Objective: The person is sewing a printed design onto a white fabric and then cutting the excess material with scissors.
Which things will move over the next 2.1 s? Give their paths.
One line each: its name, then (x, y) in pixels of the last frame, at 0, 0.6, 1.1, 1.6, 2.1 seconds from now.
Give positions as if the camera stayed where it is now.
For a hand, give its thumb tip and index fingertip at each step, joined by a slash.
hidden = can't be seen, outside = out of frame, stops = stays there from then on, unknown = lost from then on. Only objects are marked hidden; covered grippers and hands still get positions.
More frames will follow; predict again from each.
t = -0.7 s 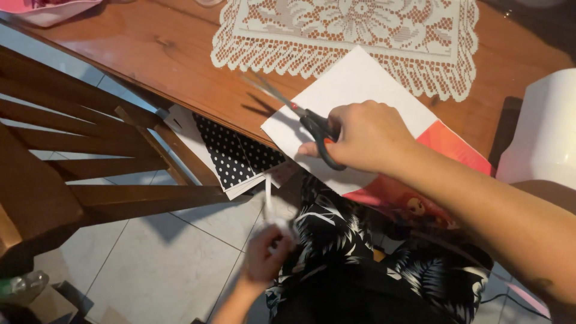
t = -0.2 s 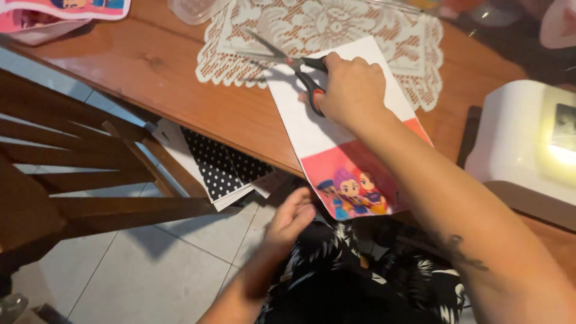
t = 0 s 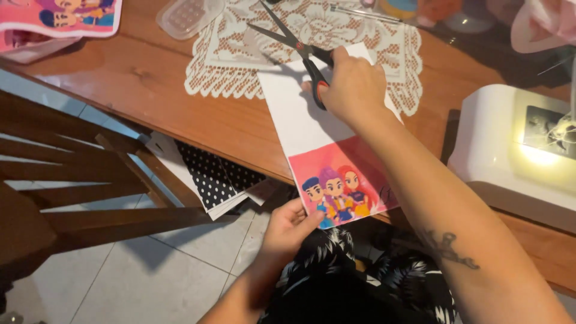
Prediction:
black and red scissors: (304, 53) (414, 134) (433, 205) (441, 219) (451, 219)
white fabric with pink cartoon print: (331, 138) (337, 141) (337, 142) (334, 140) (317, 136)
left hand: (322, 215)/(327, 203) (291, 209)/(304, 211) (286, 212)/(289, 216) (273, 205)/(278, 210) (246, 177)/(237, 170)
right hand: (306, 82)/(336, 67) (382, 155)/(396, 141) (401, 225)/(408, 204) (407, 244)/(414, 213) (415, 244)/(422, 219)

